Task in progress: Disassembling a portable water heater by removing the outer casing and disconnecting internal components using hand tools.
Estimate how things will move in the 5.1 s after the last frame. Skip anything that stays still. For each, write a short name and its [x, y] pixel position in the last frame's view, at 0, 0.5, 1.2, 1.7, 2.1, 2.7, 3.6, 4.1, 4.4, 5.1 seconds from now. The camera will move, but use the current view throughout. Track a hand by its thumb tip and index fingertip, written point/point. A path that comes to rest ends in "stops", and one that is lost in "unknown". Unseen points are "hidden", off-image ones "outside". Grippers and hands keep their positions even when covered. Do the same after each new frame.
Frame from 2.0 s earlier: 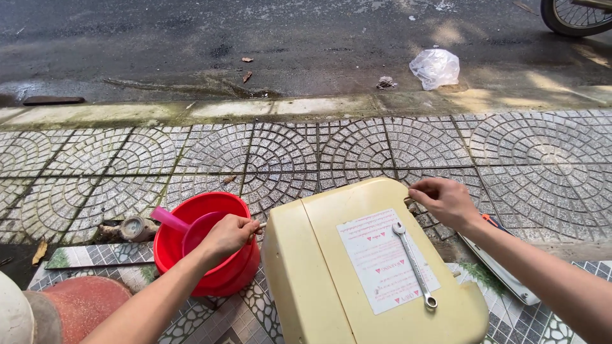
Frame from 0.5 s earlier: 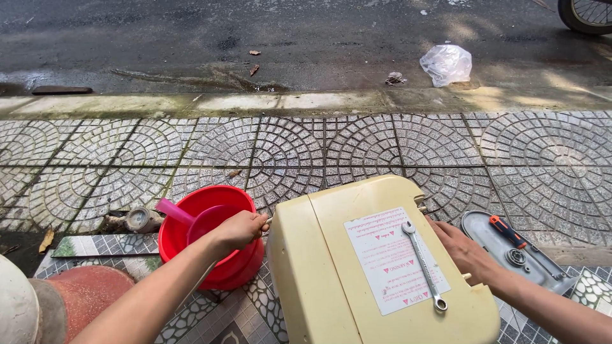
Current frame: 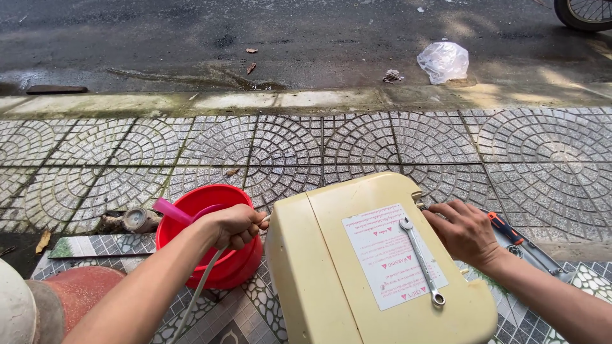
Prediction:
white power cord with green wire: [216, 258] [223, 269] [232, 260] [244, 228] [263, 214] [215, 248] [314, 218] [350, 229] [356, 226] [369, 221]
left hand: [264, 216]/[263, 226] [269, 220]/[268, 222] [269, 219]/[270, 224] [264, 221]/[267, 210] [264, 212]/[269, 214] [255, 214]/[244, 229] [328, 234]/[328, 256] [327, 191]/[331, 196] [327, 159]/[336, 144] [335, 167]/[339, 164]
right hand: [429, 220]/[424, 215] [428, 219]/[426, 214] [427, 213]/[430, 211] [426, 213]/[423, 206] [425, 213]/[420, 206] [426, 214]/[423, 206] [331, 216]/[312, 210] [353, 179]/[339, 193] [356, 162]/[352, 190] [350, 169]/[341, 183]

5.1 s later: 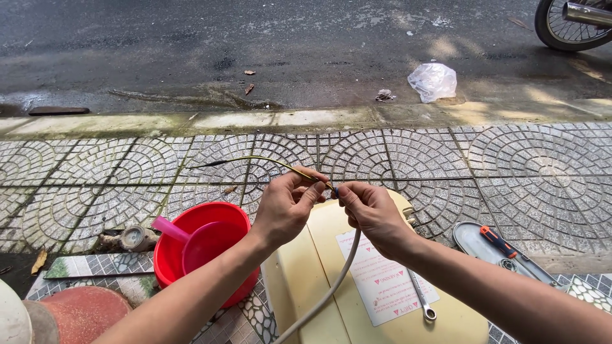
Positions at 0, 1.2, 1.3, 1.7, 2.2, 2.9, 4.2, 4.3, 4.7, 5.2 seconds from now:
white power cord with green wire: [358, 234] [350, 245] [353, 253] [359, 256] [354, 251] [356, 259] [368, 256] [367, 256] [364, 261] [371, 268]
left hand: [324, 183]/[328, 180] [322, 199]/[321, 203] [323, 198]/[319, 206] [323, 204]/[327, 199] [314, 197]/[312, 194] [310, 193]/[304, 193] [330, 208]/[323, 205] [330, 210]/[322, 209] [327, 223]/[320, 216] [320, 228]/[309, 234]
right hand: [338, 184]/[331, 198] [330, 200]/[323, 222] [321, 203]/[312, 222] [331, 196]/[340, 225] [324, 194]/[344, 216] [321, 190]/[321, 215] [324, 202]/[343, 220] [322, 202]/[340, 221] [315, 199]/[333, 229] [313, 217]/[338, 240]

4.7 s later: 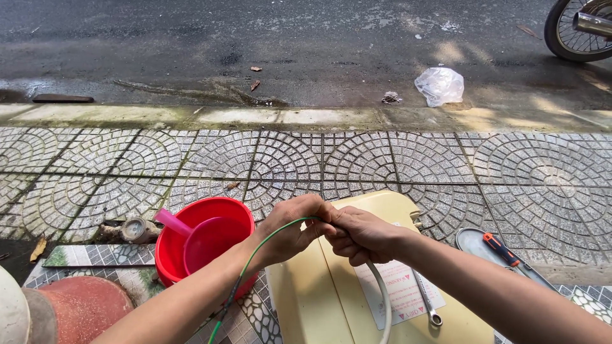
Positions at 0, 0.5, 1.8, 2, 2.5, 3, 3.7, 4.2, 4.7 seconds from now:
white power cord with green wire: [371, 266] [378, 273] [368, 264] [369, 263] [364, 255] [285, 253] [168, 265] [172, 260] [189, 243]
left hand: [335, 226]/[328, 218] [328, 230]/[316, 236] [321, 209]/[320, 218] [321, 209]/[318, 217] [320, 205]/[320, 205] [187, 143]/[215, 155] [216, 244]/[228, 240] [204, 242]/[222, 245] [235, 230]/[249, 228]
right hand: [323, 200]/[340, 231] [320, 218]/[345, 243] [334, 213]/[353, 224] [333, 209]/[352, 222] [324, 198]/[345, 219] [273, 199]/[255, 225] [307, 185]/[301, 192] [268, 245]/[271, 228] [268, 243]/[274, 235]

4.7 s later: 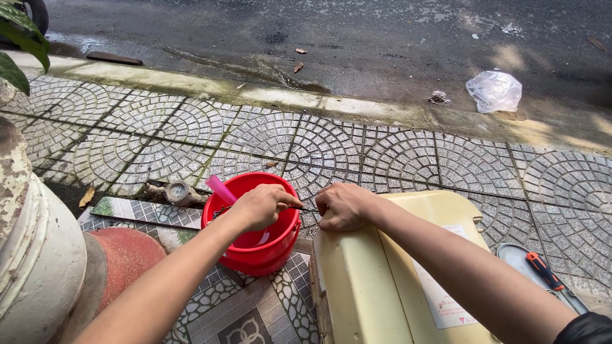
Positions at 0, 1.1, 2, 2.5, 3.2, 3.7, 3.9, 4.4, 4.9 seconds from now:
white power cord with green wire: [244, 212] [234, 224] [228, 227] [230, 231] [235, 227] [235, 227] [235, 227] [235, 250] [213, 262]
left hand: [287, 207]/[300, 206] [312, 203]/[319, 204] [314, 201]/[321, 203] [312, 206]/[319, 204] [316, 208]/[318, 208] [318, 207]/[320, 206] [318, 208]/[320, 208] [295, 229]/[292, 231] [344, 186]/[346, 180]
right hand: [321, 224]/[326, 217] [326, 200]/[329, 199] [492, 216]/[487, 220] [472, 248]/[467, 242] [472, 239]/[465, 243] [473, 239]/[464, 244] [473, 239]/[467, 243] [473, 248]/[466, 252] [487, 281]/[475, 285]

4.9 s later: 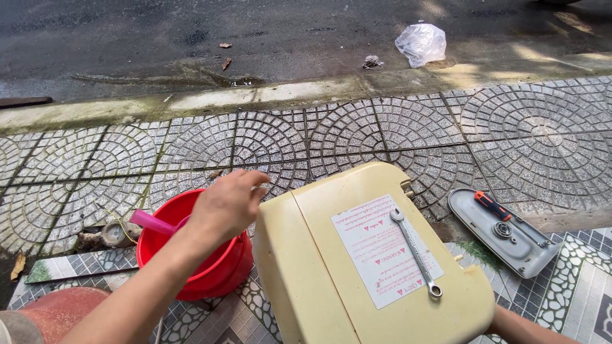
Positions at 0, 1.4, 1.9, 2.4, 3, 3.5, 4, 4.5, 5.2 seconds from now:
cream water heater: [368, 260] [357, 233] [358, 243] [358, 263] [350, 241] stops
silver combination wrench: [416, 253] [253, 215] [272, 302] [287, 287] hidden hidden hidden hidden [277, 223]
left hand: [263, 189]/[268, 181] [287, 230]/[269, 197] [288, 305]/[265, 258] [304, 325]/[281, 293] [326, 244]/[322, 215] [331, 252]/[324, 213] [327, 258]/[322, 207] [319, 265]/[309, 219] [314, 243]/[287, 215]
right hand: [436, 235]/[429, 240] [426, 183]/[416, 189] [394, 154]/[396, 149] [382, 219]/[404, 211] [379, 245]/[364, 204] [386, 237]/[377, 209] [368, 226]/[332, 204] [373, 222]/[339, 185] [523, 255]/[528, 252]

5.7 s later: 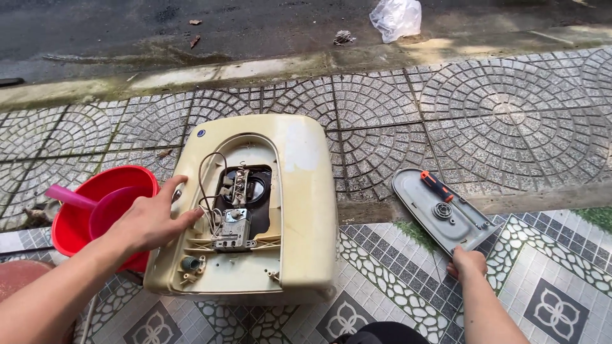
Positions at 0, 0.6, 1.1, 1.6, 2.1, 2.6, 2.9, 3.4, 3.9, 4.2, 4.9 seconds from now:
silver combination wrench: [177, 195] [174, 195] [160, 242] [141, 313] [216, 257] [187, 265] [143, 304] [139, 304] [114, 300] hidden hidden
grey plastic cover panel: [442, 211] [431, 206] [453, 171] [223, 104] [44, 188] [135, 188] [117, 269] [130, 272] [120, 275] [77, 294] [41, 336]
orange and black screwdriver: [446, 194] [426, 183] [443, 135] [289, 60] [142, 129] [192, 125] [230, 184] [247, 192] [229, 185] [228, 191] [215, 213]
left hand: [201, 208]/[185, 177] [197, 208]/[177, 174] [177, 202]/[157, 215] [178, 196]/[188, 180] [183, 189]/[188, 185] [179, 205]/[181, 190] [182, 243]/[193, 217] [186, 236]/[195, 220] [175, 223]/[182, 217] [138, 251]/[132, 208] [173, 273]/[187, 243]
right hand: [460, 246]/[457, 259] [464, 239]/[458, 240] [523, 201]/[517, 195] [383, 140]/[394, 113] [228, 213]/[255, 150] [182, 212]/[146, 178] [231, 204]/[225, 191] [227, 159]/[271, 122] [202, 192]/[228, 198] [212, 203]/[228, 204] [205, 241]/[216, 228]

